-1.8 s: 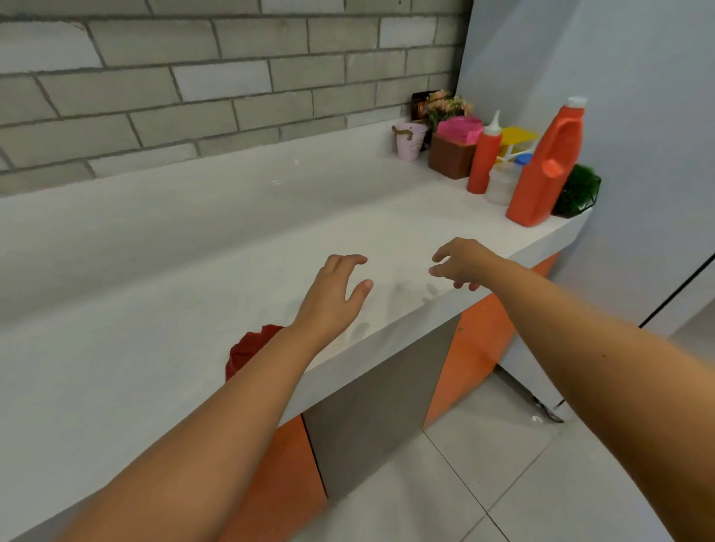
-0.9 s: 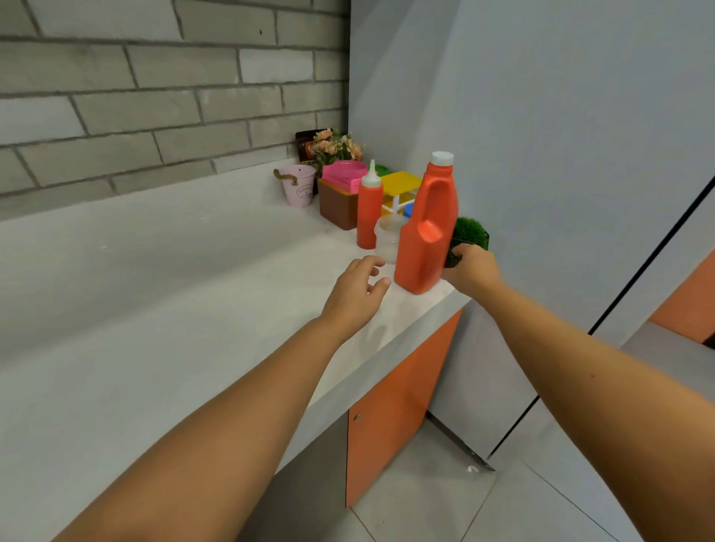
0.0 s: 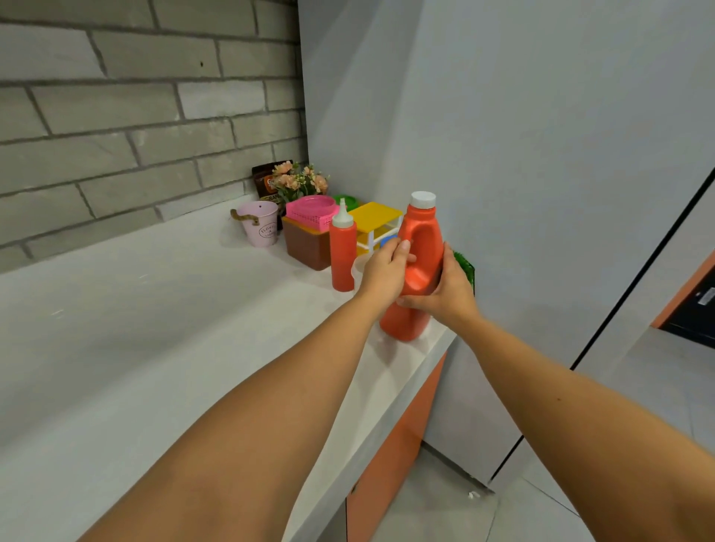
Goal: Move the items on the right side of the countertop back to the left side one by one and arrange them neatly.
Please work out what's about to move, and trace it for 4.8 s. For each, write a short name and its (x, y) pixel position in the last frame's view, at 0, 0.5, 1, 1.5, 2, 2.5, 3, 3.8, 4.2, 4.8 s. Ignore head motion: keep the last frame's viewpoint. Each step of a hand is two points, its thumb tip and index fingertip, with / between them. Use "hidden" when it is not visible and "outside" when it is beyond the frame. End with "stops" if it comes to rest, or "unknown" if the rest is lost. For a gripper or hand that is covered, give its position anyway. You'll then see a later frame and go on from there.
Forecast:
large orange jug with white cap: (416, 270) (407, 280) (289, 300) outside outside hidden hidden hidden hidden hidden
left hand: (404, 239)/(411, 241) (387, 247)/(404, 247) (254, 262)/(275, 256) outside outside unknown
right hand: (390, 303)/(436, 246) (385, 312)/(428, 248) (263, 351)/(307, 259) outside outside outside unknown

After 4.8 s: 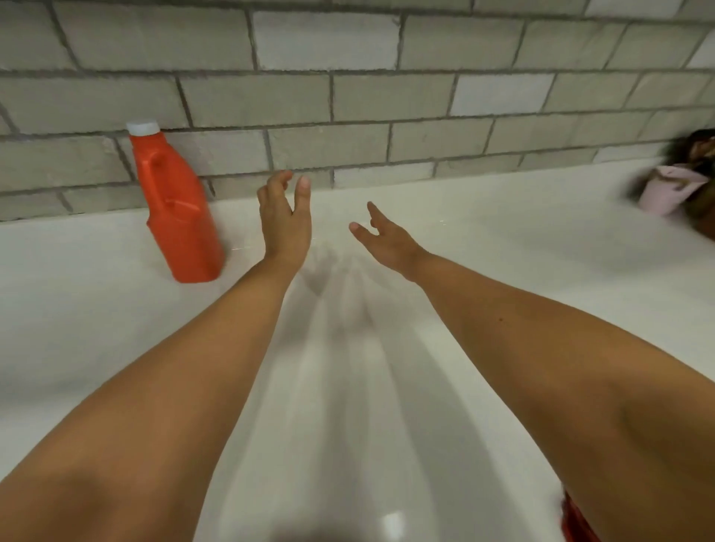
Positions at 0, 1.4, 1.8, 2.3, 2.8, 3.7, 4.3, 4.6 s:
green plant in geometric wire frame: outside outside outside outside outside outside (560, 270) (463, 267)
left hand: (304, 179)/(292, 173) outside outside outside outside outside (605, 269)/(561, 279) (497, 263)/(473, 287)
right hand: (350, 223)/(369, 202) outside outside outside outside outside (606, 316)/(629, 237) (507, 307)/(515, 231)

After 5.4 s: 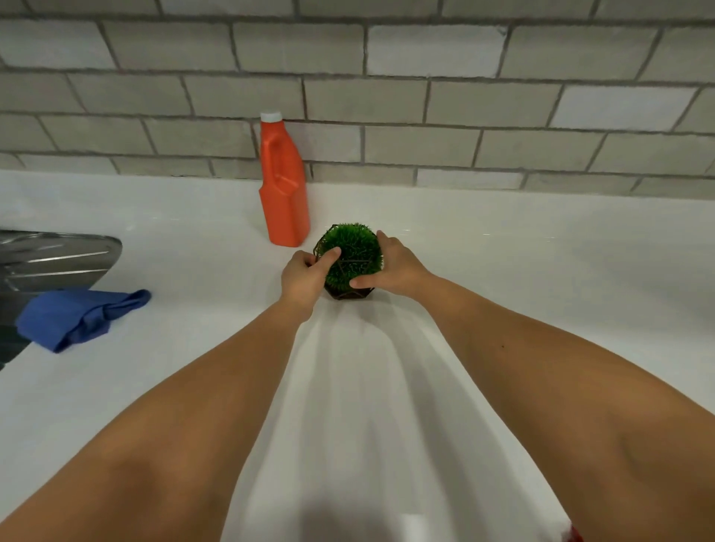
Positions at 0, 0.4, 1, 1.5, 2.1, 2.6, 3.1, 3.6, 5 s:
green plant in geometric wire frame: (349, 260) (340, 240) (344, 224) (338, 227) stops
left hand: (339, 245)/(321, 265) (330, 229)/(317, 241) (336, 212)/(321, 224) (330, 203)/(304, 203) (460, 215)/(445, 210) (697, 264)/(670, 260) outside outside outside
right hand: (350, 281)/(375, 233) (346, 265)/(362, 223) (351, 254)/(372, 214) (370, 255)/(393, 219) (502, 246)/(519, 240) outside outside outside outside

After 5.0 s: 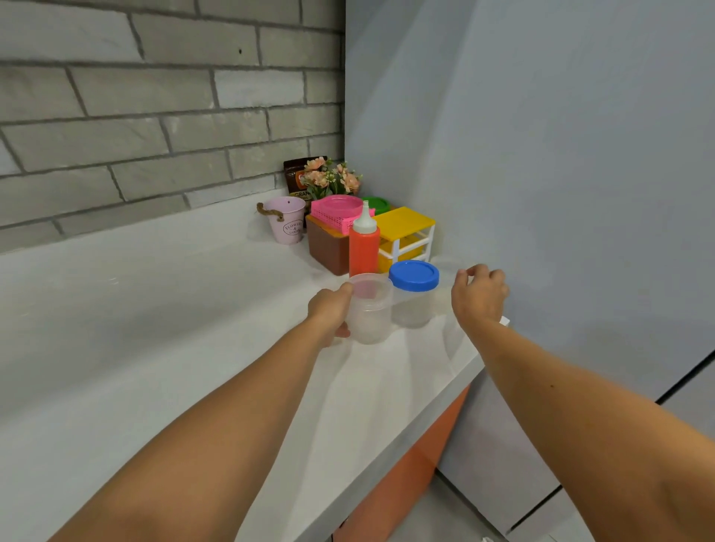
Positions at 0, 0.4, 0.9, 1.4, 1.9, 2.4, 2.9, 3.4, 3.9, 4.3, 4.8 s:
clear triple container with one blue lid: (412, 295) (344, 324) (168, 332) outside outside outside outside outside stops
left hand: (349, 286)/(351, 300) (256, 297)/(264, 315) (30, 323)/(52, 341) outside outside outside outside outside outside (126, 251)/(116, 246) (284, 245)/(268, 239)
right hand: (467, 268)/(473, 272) (404, 268)/(415, 276) (227, 276)/(242, 286) outside/(37, 293) outside outside outside outside (66, 286)/(91, 277) (229, 236)/(237, 235) (376, 228)/(377, 231)

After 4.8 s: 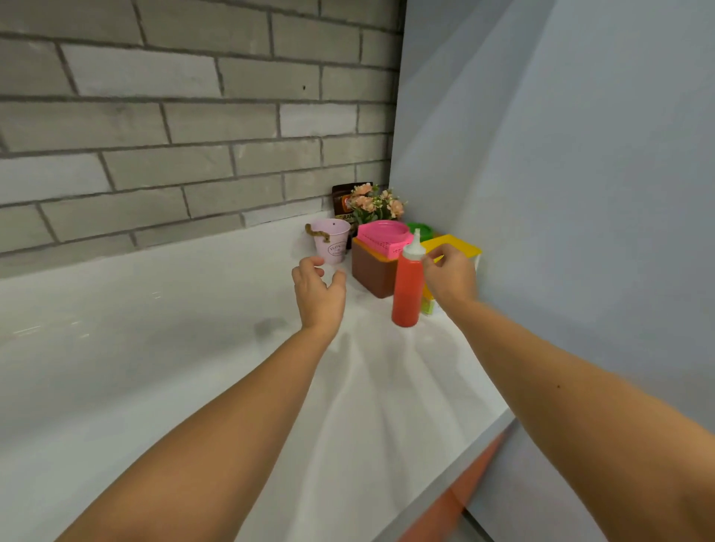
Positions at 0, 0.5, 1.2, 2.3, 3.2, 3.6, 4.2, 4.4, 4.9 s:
red squeeze bottle with white nozzle: (409, 286) (409, 286) (408, 289) (255, 311) outside outside outside stops
yellow mini drawer unit: (447, 265) (447, 265) (445, 272) (356, 273) (96, 308) (74, 314) (69, 308) (66, 309) (59, 308)
left hand: (339, 269)/(323, 261) (414, 291)/(384, 268) (423, 290)/(403, 270) (272, 306)/(244, 294) (2, 324)/outside (5, 310)/outside (8, 302)/outside (9, 299)/outside outside
right hand: (427, 256)/(427, 259) (433, 277)/(450, 277) (442, 277)/(447, 279) (359, 274)/(363, 277) (108, 302)/(110, 299) (88, 304)/(86, 301) (85, 299)/(81, 296) (82, 297)/(78, 295) (82, 292)/(101, 279)

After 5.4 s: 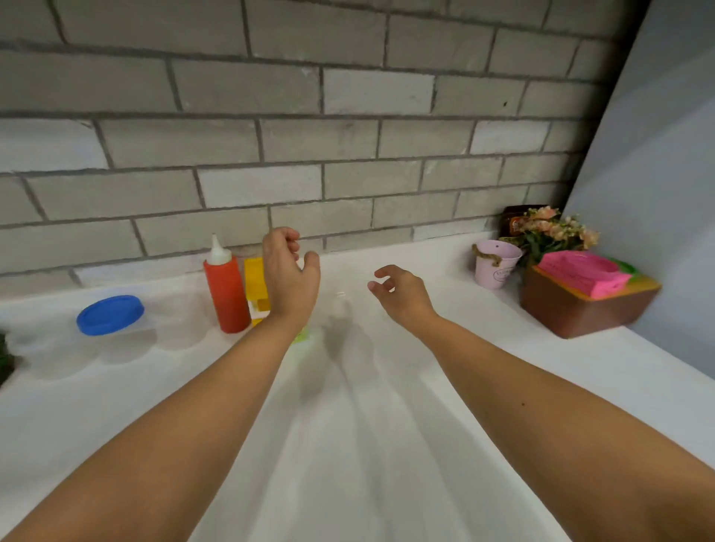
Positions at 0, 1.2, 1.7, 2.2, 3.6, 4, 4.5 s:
round pink lid: (588, 266) (610, 262) (609, 248) (582, 251) (431, 283) (296, 312) (218, 325)
small pink plastic drawer: (582, 277) (582, 277) (582, 277) (582, 277) (413, 283) (326, 320) (283, 326)
left hand: (309, 254)/(299, 236) (541, 278)/(534, 263) (574, 250)/(578, 265) (564, 233)/(553, 252) (406, 260)/(422, 281) (291, 278)/(313, 303) (224, 294)/(249, 301)
right hand: (371, 279)/(376, 273) (600, 274)/(600, 258) (594, 253)/(588, 250) (563, 267)/(556, 261) (449, 280)/(435, 254) (344, 299)/(337, 296) (298, 309)/(296, 306)

